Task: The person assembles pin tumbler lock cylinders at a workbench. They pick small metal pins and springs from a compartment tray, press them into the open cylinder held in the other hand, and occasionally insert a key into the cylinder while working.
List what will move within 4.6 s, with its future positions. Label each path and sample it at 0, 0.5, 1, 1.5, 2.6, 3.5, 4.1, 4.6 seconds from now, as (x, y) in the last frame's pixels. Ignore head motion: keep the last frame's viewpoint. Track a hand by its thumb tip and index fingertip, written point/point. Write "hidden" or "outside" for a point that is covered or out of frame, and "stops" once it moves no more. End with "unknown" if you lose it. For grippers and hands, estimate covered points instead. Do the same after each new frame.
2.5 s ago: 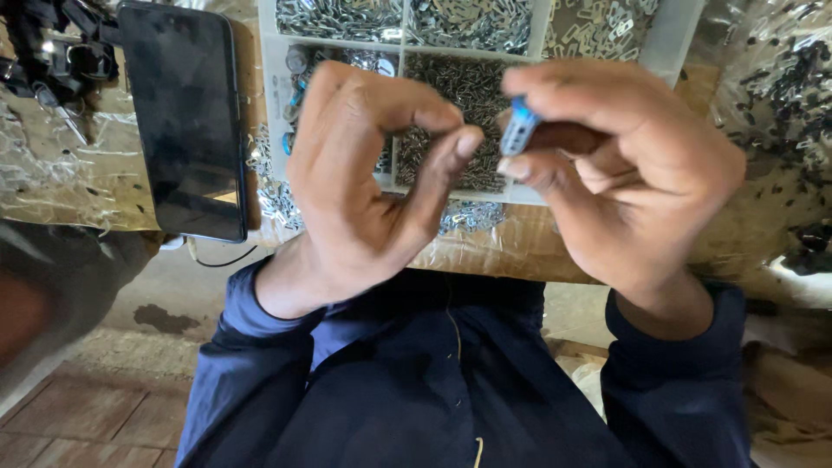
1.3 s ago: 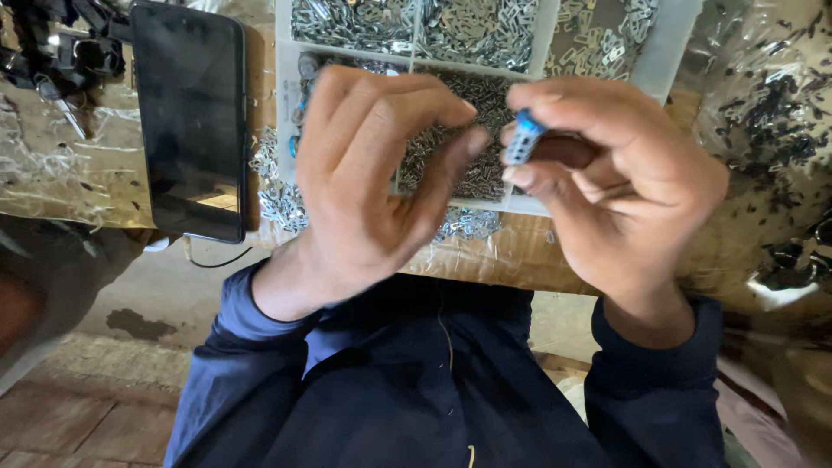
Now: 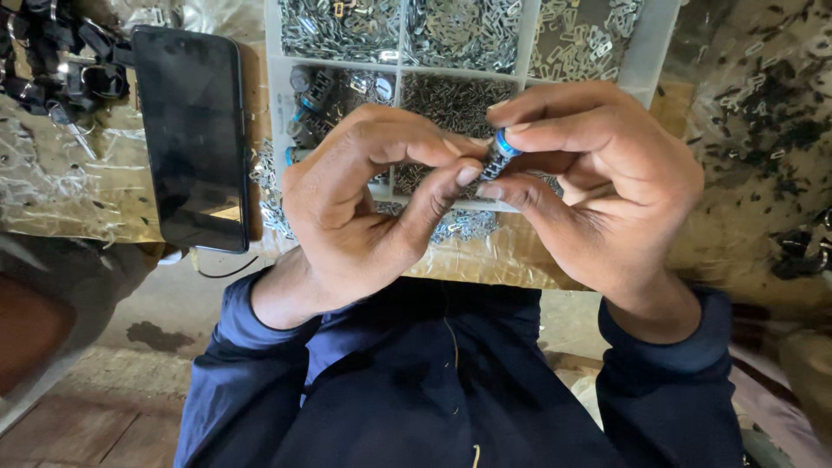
lock cylinder with blue cap: (498, 156) (508, 135) (499, 159) (498, 166) (502, 165) (498, 165) (548, 165) (526, 337)
left hand: (465, 169)/(443, 149) (457, 141)/(455, 129) (470, 160)/(441, 142) (471, 156)/(456, 143) (466, 167)/(449, 161) (475, 169)/(435, 165) (441, 156)/(449, 143) unknown
right hand: (503, 169)/(518, 128) (503, 156)/(520, 108) (495, 173)/(513, 125) (490, 169)/(511, 131) (487, 181)/(522, 144) (479, 179)/(514, 151) (547, 201)/(580, 155) (520, 351)/(549, 330)

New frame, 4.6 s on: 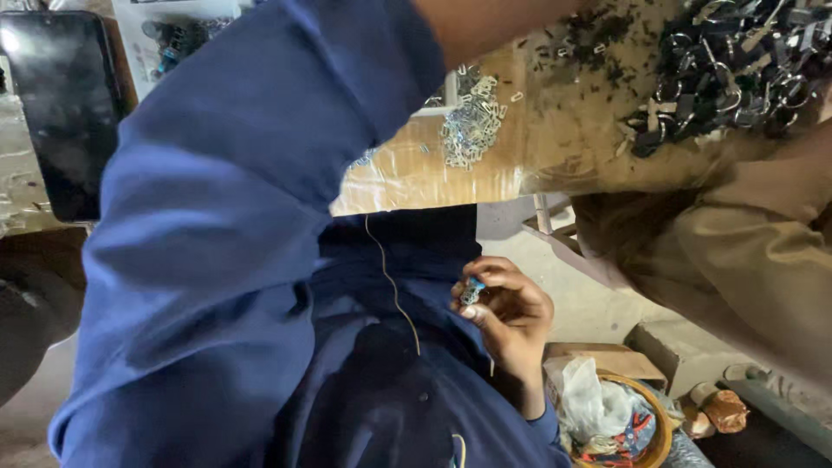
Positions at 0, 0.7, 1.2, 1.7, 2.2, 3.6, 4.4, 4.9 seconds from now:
lock cylinder with blue cap: (472, 291) (480, 240) (546, 189) (453, 274) (429, 272) (390, 277) (408, 272) (366, 326)
pair of black-headed keys on a ring: hidden (244, 236) (498, 161) stops
right hand: (470, 307)/(490, 278) (477, 262)/(498, 229) (534, 214)/(571, 186) (449, 304)/(465, 257) (424, 297)/(436, 250) (391, 302)/(387, 255) (403, 297)/(413, 249) (378, 336)/(366, 299)

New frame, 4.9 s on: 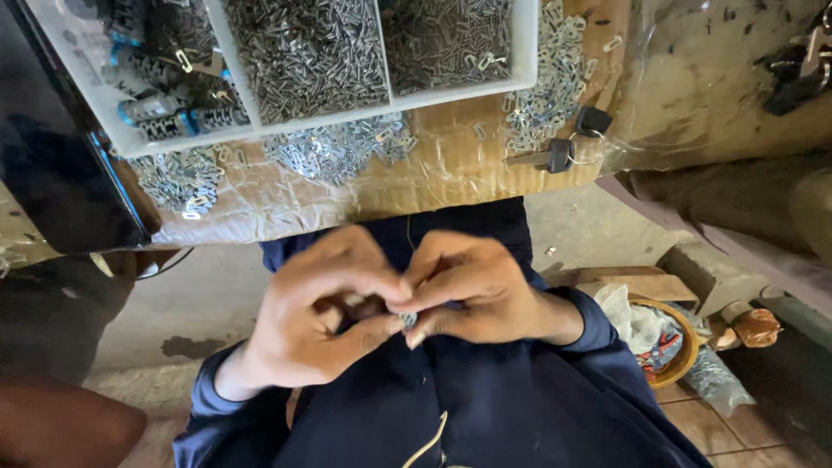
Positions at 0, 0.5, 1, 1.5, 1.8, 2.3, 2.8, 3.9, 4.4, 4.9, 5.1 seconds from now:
lock cylinder with blue cap: (408, 315) (462, 253) (458, 268) (453, 250) (443, 252) (436, 241) (519, 247) (438, 246) (450, 274) (533, 250) (535, 263)
left hand: (403, 311)/(411, 279) (371, 226)/(373, 191) (383, 229)/(379, 188) (378, 261)/(382, 239) (404, 271)/(401, 264) (407, 270)/(421, 256) (466, 211)/(465, 166) (413, 267)/(413, 263) (435, 283)/(445, 245) (473, 216)/(492, 175) (448, 221)/(463, 188)
right hand: (421, 321)/(406, 289) (458, 279)/(464, 233) (456, 290)/(459, 241) (448, 275)/(455, 227) (443, 277)/(445, 228) (435, 272)/(436, 225) (512, 275)/(523, 228) (437, 279)/(440, 229) (454, 299)/(459, 261) (523, 274)/(540, 233) (527, 282)/(540, 239)

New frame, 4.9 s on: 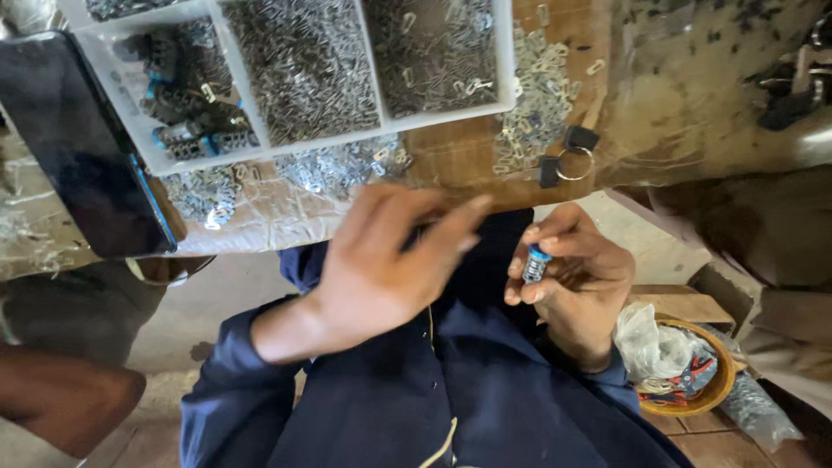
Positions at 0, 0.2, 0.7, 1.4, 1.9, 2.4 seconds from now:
lock cylinder with blue cap: (536, 264) (537, 276) (461, 261) (447, 266) (478, 234) (453, 237)
left hand: (473, 230)/(489, 191) (452, 234)/(465, 203) (374, 238)/(364, 241) (419, 266)/(408, 218) (302, 64)/(307, 42) (288, 124)/(279, 108)
right hand: (526, 287)/(542, 247) (529, 295)/(542, 253) (459, 284)/(463, 237) (451, 288)/(447, 245) (472, 265)/(486, 219) (449, 263)/(457, 216)

